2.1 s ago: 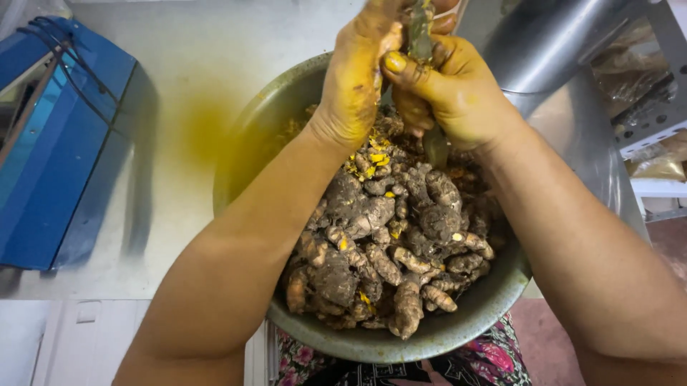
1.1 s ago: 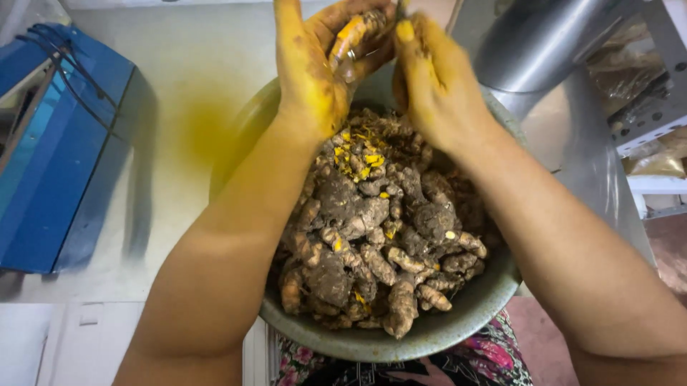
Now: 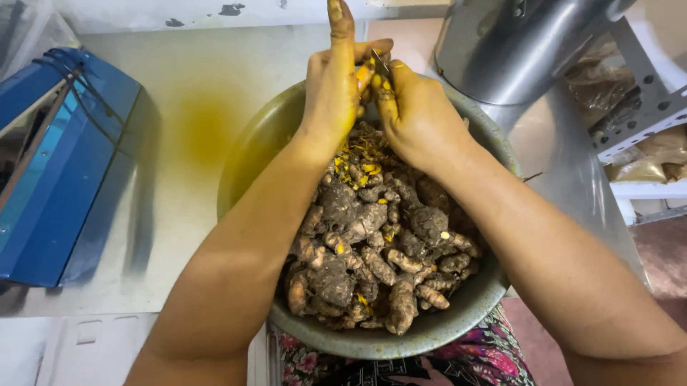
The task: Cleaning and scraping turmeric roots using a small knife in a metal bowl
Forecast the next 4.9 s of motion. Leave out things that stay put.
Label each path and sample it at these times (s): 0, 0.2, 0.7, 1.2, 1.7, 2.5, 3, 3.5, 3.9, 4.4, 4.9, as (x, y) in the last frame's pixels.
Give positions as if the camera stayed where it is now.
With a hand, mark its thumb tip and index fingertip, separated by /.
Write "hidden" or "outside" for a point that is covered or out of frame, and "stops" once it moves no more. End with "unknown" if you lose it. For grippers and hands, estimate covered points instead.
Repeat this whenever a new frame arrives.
small knife: (381, 66) (386, 65) (381, 70) (375, 76) (377, 77) (378, 82) (379, 69) (375, 87) (354, 102) (372, 86) (380, 77)
partly peeled turmeric root: (364, 76) (367, 76) (369, 74) (360, 81) (364, 81) (334, 67) (358, 81) (356, 77) (359, 75) (359, 81) (362, 86)
left hand: (334, 14)/(397, 45) (339, 11)/(401, 52) (340, 19)/(392, 61) (328, 13)/(390, 57) (340, 17)/(391, 59) (339, 43)/(359, 26) (371, 47)/(386, 35) (366, 43)/(382, 35) (370, 47)/(383, 39) (368, 42)/(370, 45) (369, 44)/(369, 43)
right hand: (383, 89)/(385, 93) (387, 92)/(391, 89) (372, 114)/(377, 105) (357, 101)/(375, 88) (369, 110)/(378, 88) (358, 104)/(382, 94) (333, 123)/(385, 79) (342, 115)/(376, 95) (354, 121)/(367, 130) (338, 109)/(372, 98) (332, 118)/(379, 94)

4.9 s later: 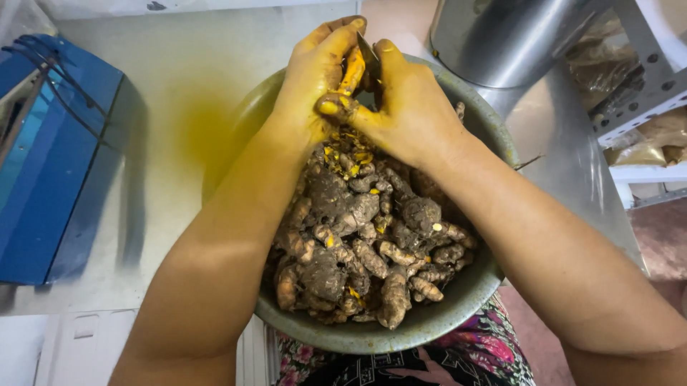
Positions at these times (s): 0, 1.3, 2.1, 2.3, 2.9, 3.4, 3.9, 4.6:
small knife: (370, 60) hidden (365, 68) (357, 80) (342, 106) (357, 93) (353, 98) (348, 106)
partly peeled turmeric root: (353, 70) (344, 66) (349, 64) (345, 65) (339, 58) (340, 53) (345, 60) (343, 54)
left hand: (359, 24)/(359, 23) (342, 32)/(339, 63) (357, 18)/(365, 20) (353, 23)/(361, 22) (345, 15)/(353, 22) (338, 7)/(365, 22) (349, 18)/(367, 32) (348, 9)/(365, 25)
right hand: (321, 105)/(370, 78) (341, 110)/(361, 119) (319, 118)/(368, 77) (319, 119)/(362, 84) (322, 125)/(356, 102) (324, 111)/(359, 97) (323, 119)/(364, 118) (321, 133)/(352, 109)

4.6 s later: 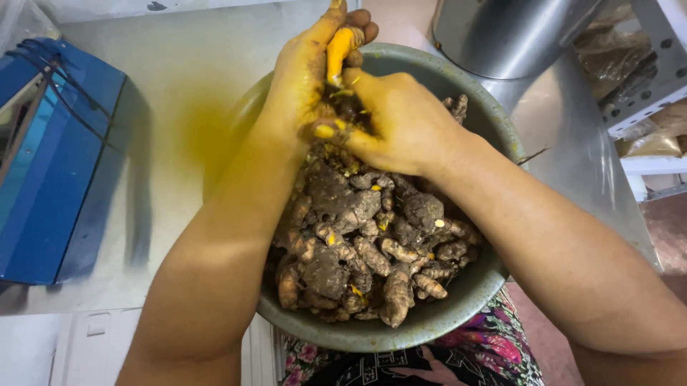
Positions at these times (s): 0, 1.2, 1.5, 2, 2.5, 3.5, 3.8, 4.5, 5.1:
small knife: (346, 102) (352, 83) (345, 94) (380, 62) (363, 113) (352, 43) (354, 40) (362, 17) (351, 38)
partly peeled turmeric root: (340, 48) (345, 46) (345, 50) (325, 30) (308, 30) (346, 55) (344, 60) (344, 57) (345, 52)
left hand: (344, 2)/(363, 18) (347, 9)/(365, 7) outside/(372, 10) (324, 13)/outside (315, 28)/outside (343, 58)/(357, 45) (346, 57)/(363, 35) (344, 57)/(366, 33) (351, 40)/(367, 27)
right hand: (319, 130)/(350, 104) (334, 109)/(360, 71) (334, 112)/(358, 106) (369, 82)/(392, 92) (378, 146)/(393, 114) (363, 69)/outside (366, 67)/outside (372, 45)/(367, 1) (365, 63)/outside

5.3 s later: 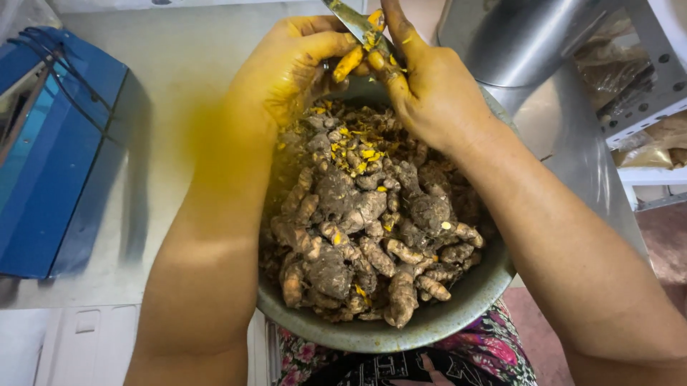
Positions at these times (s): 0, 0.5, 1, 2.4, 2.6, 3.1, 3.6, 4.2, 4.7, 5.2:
small knife: (367, 34) (363, 24) (376, 17) (369, 23) (361, 44) (373, 25) (348, 42) (349, 44) (354, 29) (355, 24)
partly peeled turmeric root: (354, 54) (350, 55) (354, 59) (351, 57) (354, 49) (351, 46) (351, 43) (351, 44) (359, 34) (358, 42)
left hand: (356, 48)/(370, 41) (352, 48)/(364, 40) (361, 46)/(375, 30) (352, 55)/(364, 47) (350, 55)/(363, 46) (344, 55)/(362, 34) (357, 33)/(368, 29) (356, 29)/(366, 29) (372, 19)/(370, 27) (362, 29)/(360, 28)
right hand: (381, 65)/outside (383, 60)/outside (387, 47)/outside (396, 67)/(377, 5) (377, 73)/(379, 3) (381, 53)/(376, 9) (366, 71)/outside (373, 72)/outside (372, 65)/outside (374, 59)/outside

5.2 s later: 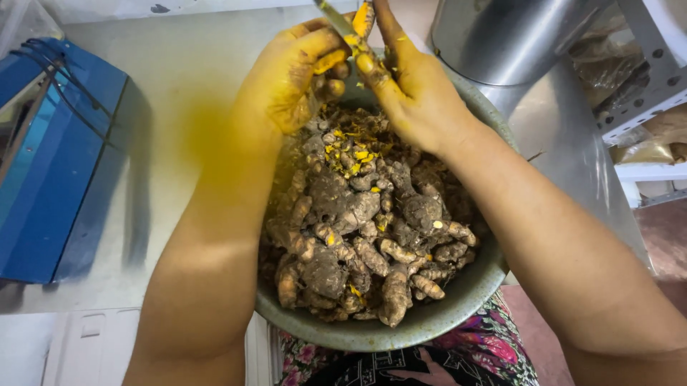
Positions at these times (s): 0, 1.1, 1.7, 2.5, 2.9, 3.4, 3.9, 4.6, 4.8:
small knife: (345, 28) (346, 29) (344, 29) (353, 23) (364, 19) (377, 23) (355, 27) stops
partly peeled turmeric root: (349, 45) (332, 49) (333, 49) (339, 50) (344, 49) (355, 43) (343, 45) (341, 44) (337, 42)
left hand: (353, 33)/(351, 32) (332, 36)/(327, 41) (334, 36)/(332, 38) (340, 30)/(322, 42) (361, 33)/(361, 33) (361, 63)/(354, 42) (350, 63)/(338, 36) (344, 63)/(339, 41) (346, 56)/(339, 36)
right hand: (365, 62)/outside (363, 64)/(367, 6) (362, 64)/(368, 2) (367, 58)/(373, 4) (375, 55)/(371, 9) (383, 41)/(359, 8) (371, 63)/(366, 8) (368, 68)/(359, 12) (365, 62)/(356, 11)

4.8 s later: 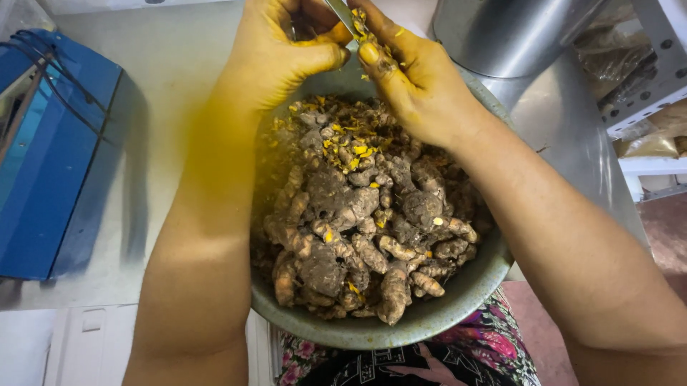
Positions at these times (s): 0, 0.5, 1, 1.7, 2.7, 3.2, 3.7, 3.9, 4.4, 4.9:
small knife: (348, 19) (371, 11) (336, 39) (333, 28) (367, 11) (346, 17) (346, 14) (349, 13) (362, 6) (363, 11)
partly peeled turmeric root: (335, 34) (343, 17) (333, 22) (327, 25) (334, 34) (334, 35) (330, 33) stops
left hand: (344, 49)/(337, 28) (349, 34)/(334, 17) (329, 9)/(325, 30) (332, 9)/(324, 25) (342, 3)/(341, 31) (335, 11)/(323, 42) (330, 14)/(325, 35) (330, 8)/(327, 38) (332, 10)/(334, 41) (324, 4)/(315, 48)
right hand: (364, 55)/(354, 2) (381, 37)/(362, 10) (353, 69)/outside (356, 62)/outside (371, 40)/outside (361, 52)/outside (362, 53)/outside (366, 50)/outside (371, 39)/outside (371, 41)/(359, 2)

